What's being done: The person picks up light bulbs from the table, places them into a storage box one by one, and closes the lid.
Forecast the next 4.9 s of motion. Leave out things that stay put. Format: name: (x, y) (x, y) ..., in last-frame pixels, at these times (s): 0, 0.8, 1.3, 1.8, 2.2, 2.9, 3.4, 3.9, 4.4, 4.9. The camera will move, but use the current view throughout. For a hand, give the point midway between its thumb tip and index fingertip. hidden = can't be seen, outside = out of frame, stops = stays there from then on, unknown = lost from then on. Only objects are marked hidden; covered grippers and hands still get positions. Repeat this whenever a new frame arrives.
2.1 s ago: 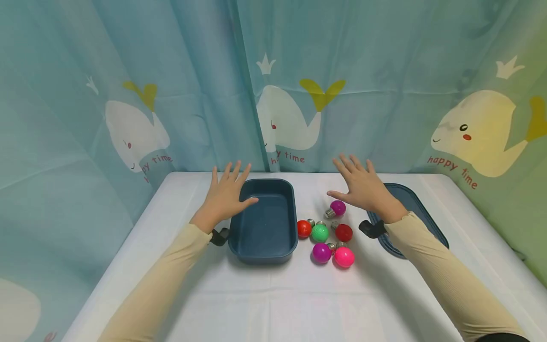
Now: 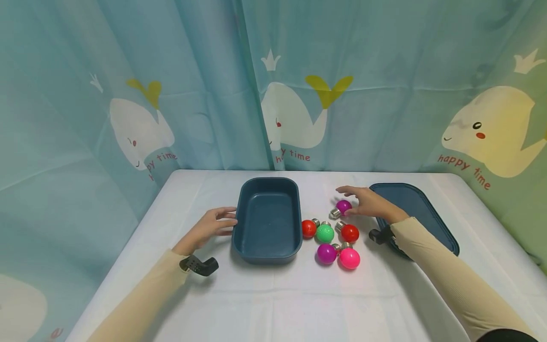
purple light bulb: (343, 207) (343, 207) (343, 207) (344, 204) (340, 194) (322, 176) (295, 175) (272, 181) (259, 194) (253, 209)
right hand: (341, 204) (343, 210) (344, 210) (344, 207) (341, 196) (323, 179) (296, 177) (272, 183) (258, 195) (253, 212)

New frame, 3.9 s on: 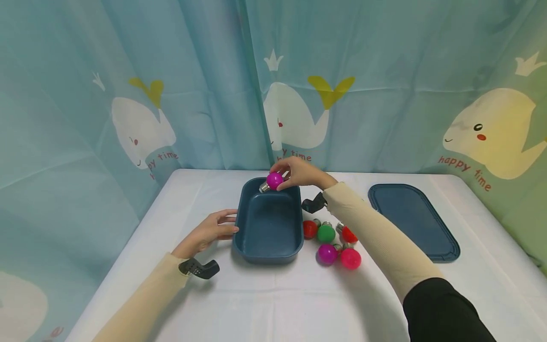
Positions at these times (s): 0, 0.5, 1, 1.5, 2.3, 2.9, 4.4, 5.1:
purple light bulb: (273, 181) (260, 194) (255, 209) (251, 226) (251, 236) stops
right hand: (274, 182) (259, 195) (254, 211) (250, 228) (250, 238) (253, 227) (343, 220) (348, 231)

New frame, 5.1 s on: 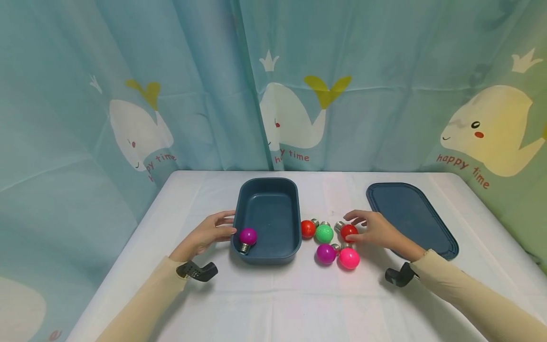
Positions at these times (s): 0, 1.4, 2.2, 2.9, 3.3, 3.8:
red light bulb: (348, 233) (350, 226) (348, 199) (317, 190) (294, 193) (270, 203)
right hand: (346, 230) (350, 228) (349, 203) (318, 193) (294, 197) (269, 205)

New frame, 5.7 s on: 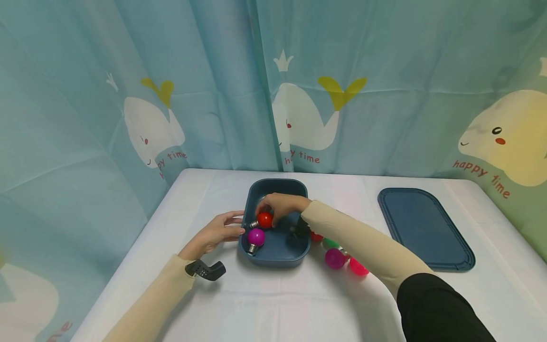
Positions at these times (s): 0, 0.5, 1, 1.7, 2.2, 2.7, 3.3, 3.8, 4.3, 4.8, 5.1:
pink light bulb: (359, 268) (359, 268) (359, 268) (359, 268) (359, 268) (359, 268) (366, 263) (366, 264) (362, 263) (357, 261) (358, 251)
right hand: (264, 222) (264, 216) (273, 209) (327, 220) (358, 253) (364, 266) (364, 267) (366, 262) (364, 261) (363, 259) (364, 248)

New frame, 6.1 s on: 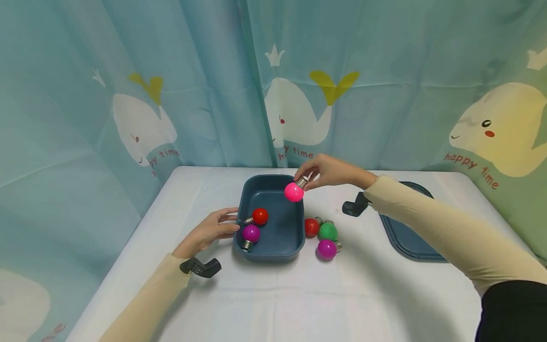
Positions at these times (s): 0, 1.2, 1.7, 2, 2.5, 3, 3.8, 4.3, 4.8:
pink light bulb: (295, 191) (254, 197) (254, 207) stops
right hand: (300, 188) (257, 193) (256, 202) (258, 203) (258, 204) (263, 193) (322, 220) (342, 246) (341, 247)

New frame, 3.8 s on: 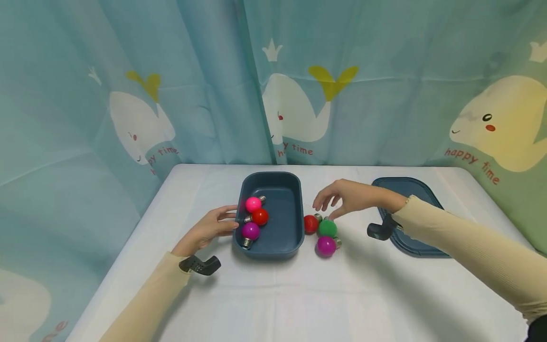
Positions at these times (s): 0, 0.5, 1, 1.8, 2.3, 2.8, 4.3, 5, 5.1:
purple light bulb: (327, 246) (327, 246) (327, 246) (330, 249) (330, 251) (331, 250) (316, 183) (279, 190) (277, 193)
right hand: (321, 217) (342, 243) (340, 244) (337, 249) (336, 250) (338, 248) (322, 178) (282, 184) (280, 187)

